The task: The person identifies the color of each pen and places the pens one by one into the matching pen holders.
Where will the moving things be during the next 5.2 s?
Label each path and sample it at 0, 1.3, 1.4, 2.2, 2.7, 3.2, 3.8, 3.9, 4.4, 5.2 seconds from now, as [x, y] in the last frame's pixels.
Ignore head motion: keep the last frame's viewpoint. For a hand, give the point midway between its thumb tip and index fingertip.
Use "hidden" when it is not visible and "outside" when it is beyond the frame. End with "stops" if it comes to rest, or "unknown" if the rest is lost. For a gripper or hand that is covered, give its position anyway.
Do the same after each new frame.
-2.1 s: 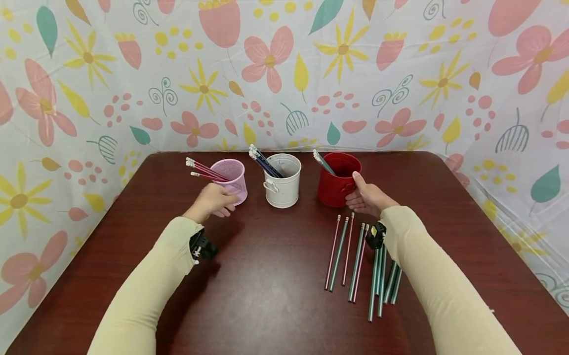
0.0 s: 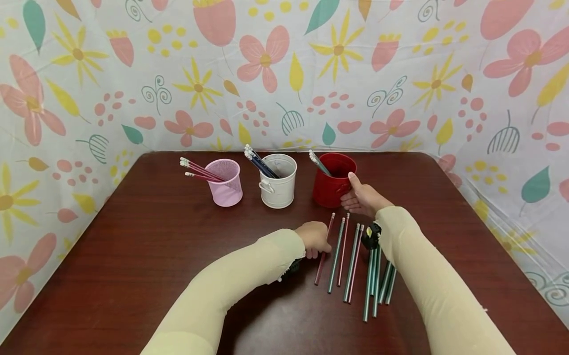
red pencil: [325, 248] [304, 219] [297, 212] [222, 181] [192, 166] [189, 161] [194, 168] [194, 168] [196, 172] [198, 172]
left hand: [334, 251] [312, 225] [307, 220] [242, 184] [214, 166] [206, 163] [210, 169] [209, 168] [212, 174] [217, 178]

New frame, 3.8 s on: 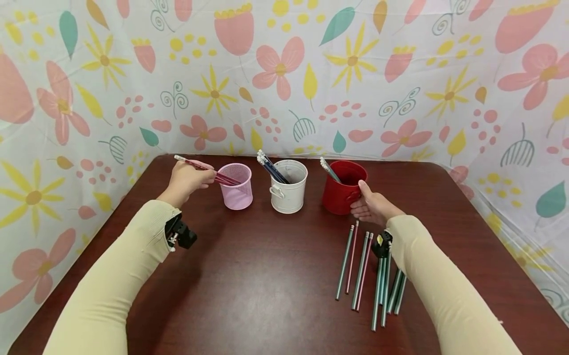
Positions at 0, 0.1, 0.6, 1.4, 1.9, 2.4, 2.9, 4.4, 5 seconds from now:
green pencil: [345, 262] [345, 262] [345, 262] [345, 262] [345, 262] [345, 262] [345, 262] [326, 261] [331, 209]
left hand: [223, 172] [223, 172] [225, 177] [229, 182] [230, 184] [264, 212] [337, 244] [335, 260] [341, 219]

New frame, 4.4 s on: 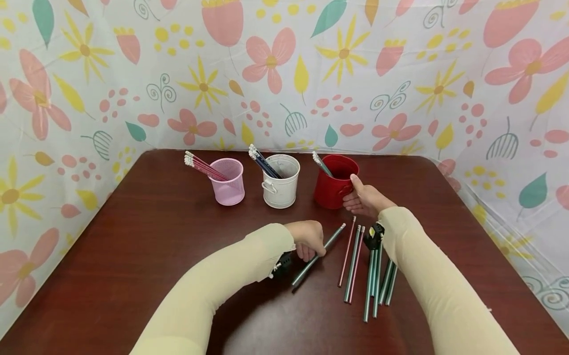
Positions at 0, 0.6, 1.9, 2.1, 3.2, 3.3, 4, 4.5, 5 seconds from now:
green pencil: [319, 255] [324, 204] [326, 159] [326, 162] [324, 164] [324, 164] [325, 165] hidden hidden
left hand: [328, 254] [333, 214] [337, 165] [338, 168] [339, 177] [338, 177] [290, 186] [229, 183] [228, 184]
right hand: [356, 189] [356, 189] [356, 189] [356, 189] [356, 189] [356, 189] [357, 189] [357, 188] [359, 215]

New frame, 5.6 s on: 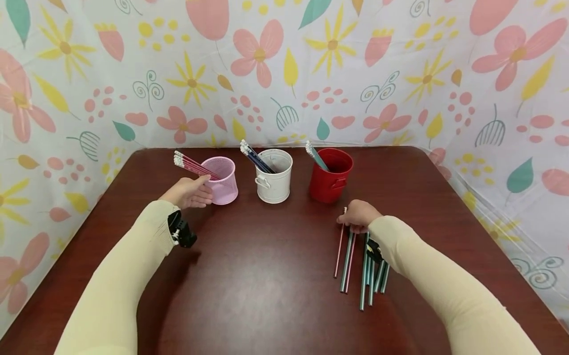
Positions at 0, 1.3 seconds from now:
red pencil: [340, 243] [310, 131]
right hand: [352, 225] [317, 142]

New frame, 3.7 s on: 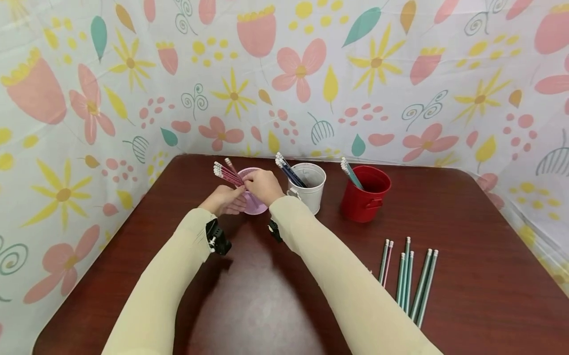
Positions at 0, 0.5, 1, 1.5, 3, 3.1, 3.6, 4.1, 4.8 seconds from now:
green pencil: [382, 268] [382, 268] [382, 268] [382, 268] [396, 254] [398, 238] [407, 179] [410, 138] [374, 160]
right hand: [253, 182] [263, 186] [327, 221] [403, 256] [402, 230] [406, 216] [413, 160] [420, 122] [380, 143]

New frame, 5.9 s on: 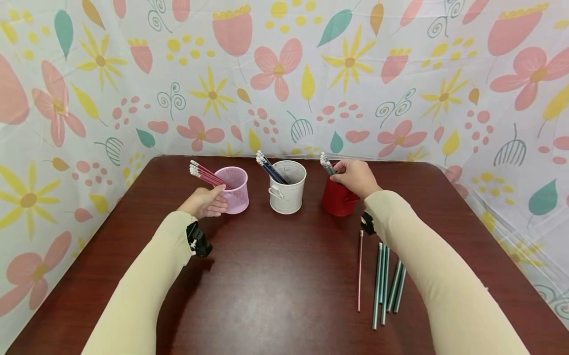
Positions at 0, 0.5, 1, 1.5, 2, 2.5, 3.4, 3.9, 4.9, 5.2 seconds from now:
red pencil: [360, 271] [360, 271] [360, 271] [357, 265] [336, 241] [307, 222] [248, 161] [239, 166] [236, 168] [214, 176]
right hand: [343, 175] [368, 188] [374, 251] [360, 246] [339, 225] [313, 206] [257, 151] [247, 163] [243, 170] [243, 173]

